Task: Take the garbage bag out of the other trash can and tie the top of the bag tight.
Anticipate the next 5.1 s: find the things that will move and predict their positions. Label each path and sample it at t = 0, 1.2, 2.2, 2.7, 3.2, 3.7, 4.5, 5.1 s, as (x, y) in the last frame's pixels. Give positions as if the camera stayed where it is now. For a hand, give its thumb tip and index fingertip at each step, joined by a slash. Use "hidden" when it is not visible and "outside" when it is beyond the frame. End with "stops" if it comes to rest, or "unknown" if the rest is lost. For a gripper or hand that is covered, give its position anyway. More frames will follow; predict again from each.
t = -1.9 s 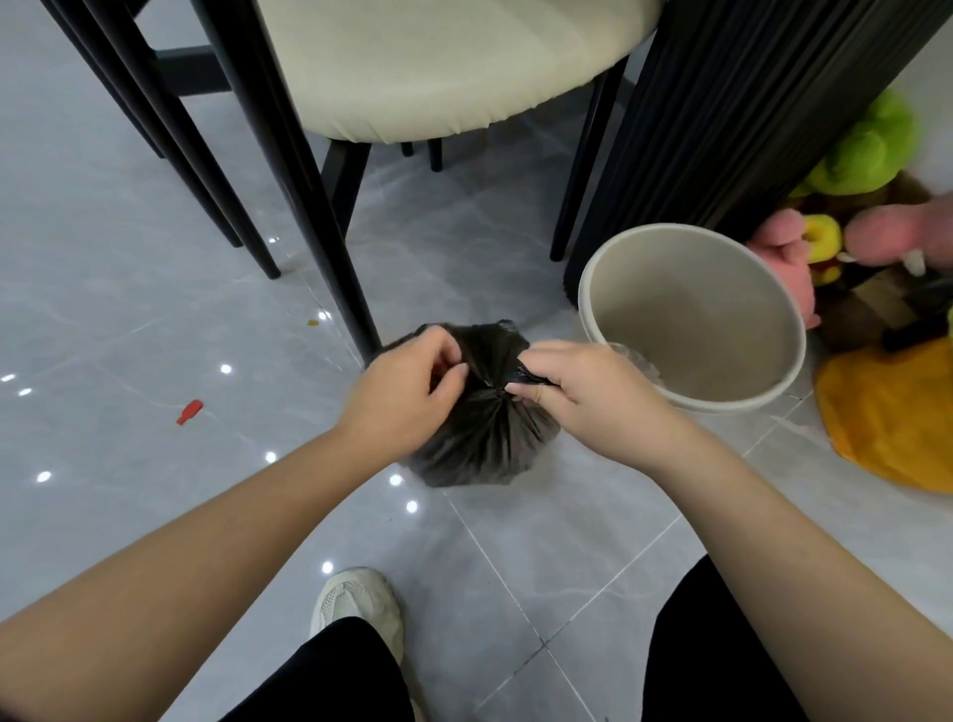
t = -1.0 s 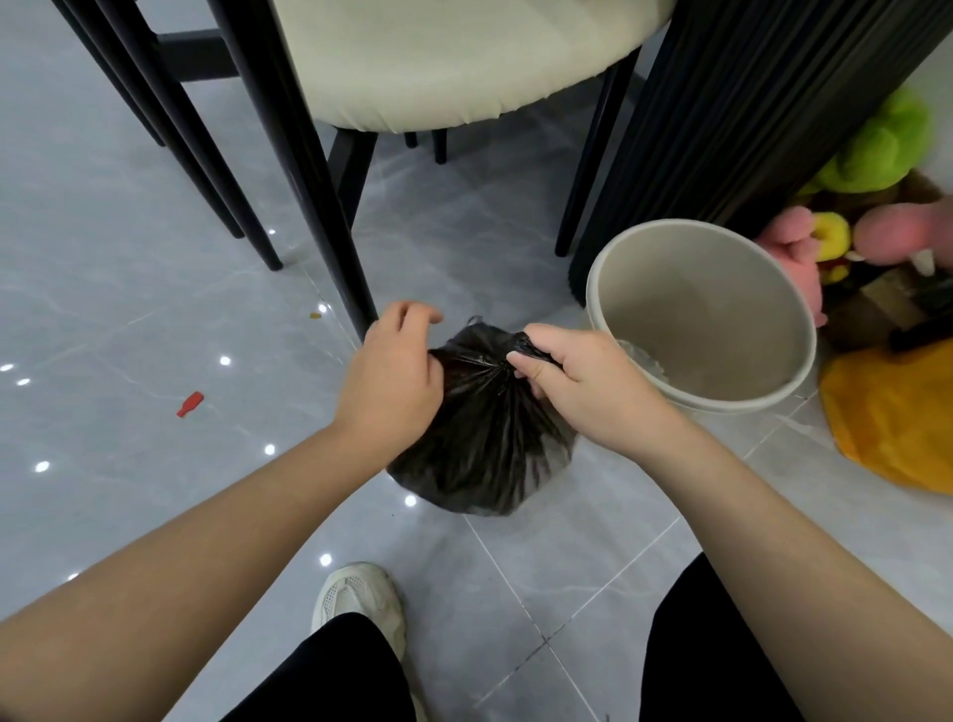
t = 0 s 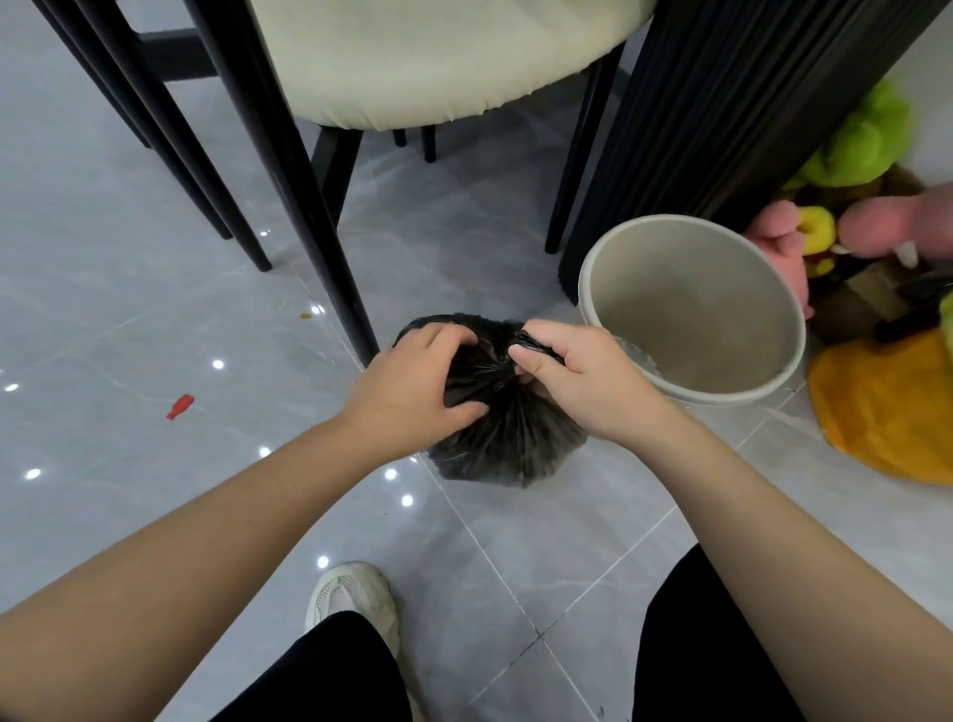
black garbage bag: (496, 405) (485, 445) (485, 451) (453, 492) (473, 392) (478, 430) (478, 461) (491, 486)
left hand: (483, 402)/(474, 344) (435, 370)/(449, 365) (454, 361)/(442, 382) (449, 350)/(455, 369) (495, 417)/(504, 449) (460, 397)/(449, 425) (481, 397)/(489, 393) (492, 406)/(495, 403)
right hand: (515, 348)/(525, 372) (487, 407)/(477, 391) (472, 427)/(484, 433) (475, 427)/(492, 445) (502, 380)/(484, 377) (479, 392)/(464, 388) (485, 428)/(495, 425) (506, 416)/(501, 408)

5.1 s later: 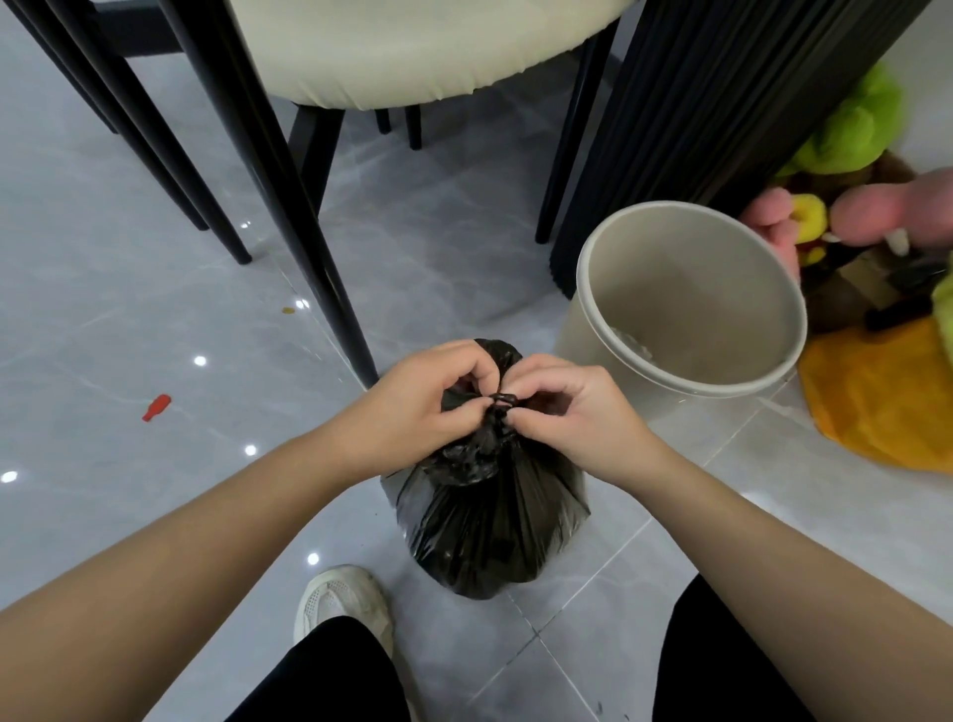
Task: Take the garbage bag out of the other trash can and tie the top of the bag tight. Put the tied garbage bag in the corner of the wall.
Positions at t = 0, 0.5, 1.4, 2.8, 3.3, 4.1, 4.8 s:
black garbage bag: (488, 488) (514, 477) (493, 479) hidden hidden hidden outside
left hand: (488, 404)/(491, 401) (505, 401)/(501, 398) (482, 380)/(488, 376) unknown
right hand: (503, 414)/(497, 406) (514, 387)/(506, 381) (496, 389)/(494, 374) unknown

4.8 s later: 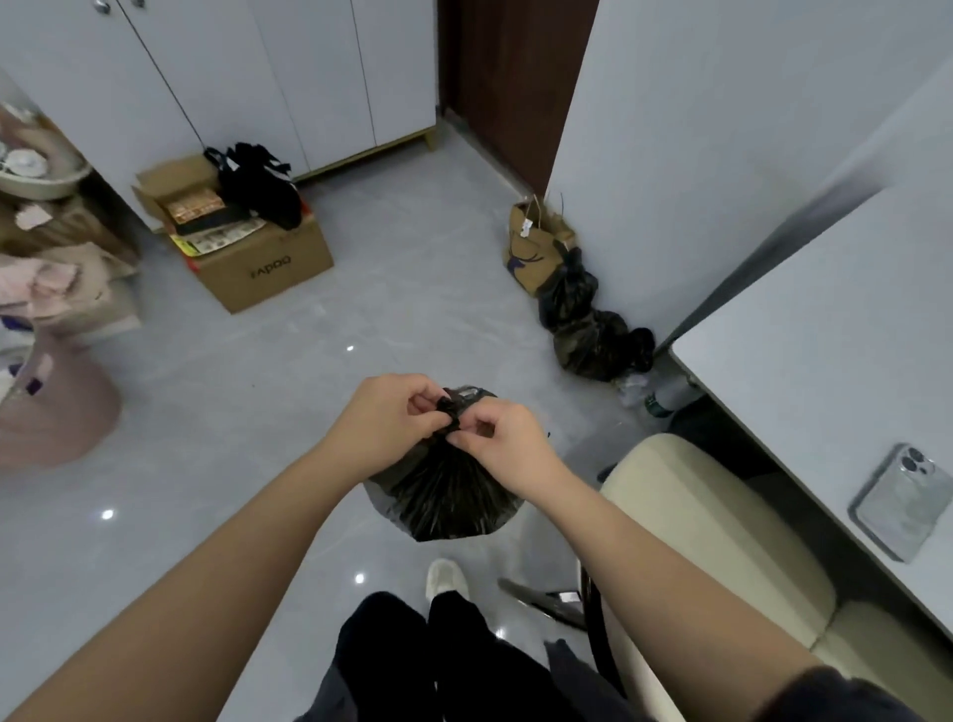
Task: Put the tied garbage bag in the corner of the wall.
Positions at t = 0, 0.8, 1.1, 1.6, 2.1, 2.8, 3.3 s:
black garbage bag: (444, 475) (527, 260) (537, 270) (533, 305) (534, 316) (533, 321) (539, 333)
left hand: (444, 421)/(449, 408) (513, 240)/(514, 239) (525, 252)/(526, 252) (529, 289)/(530, 291) (530, 317)/(526, 296) (536, 320)/(522, 305) (549, 328)/(545, 321)
right hand: (449, 439)/(463, 439) (541, 253)/(544, 251) (550, 269)/(552, 269) (546, 306)/(547, 307) (548, 318)/(549, 321) (560, 338)/(567, 345) (560, 345)/(560, 353)

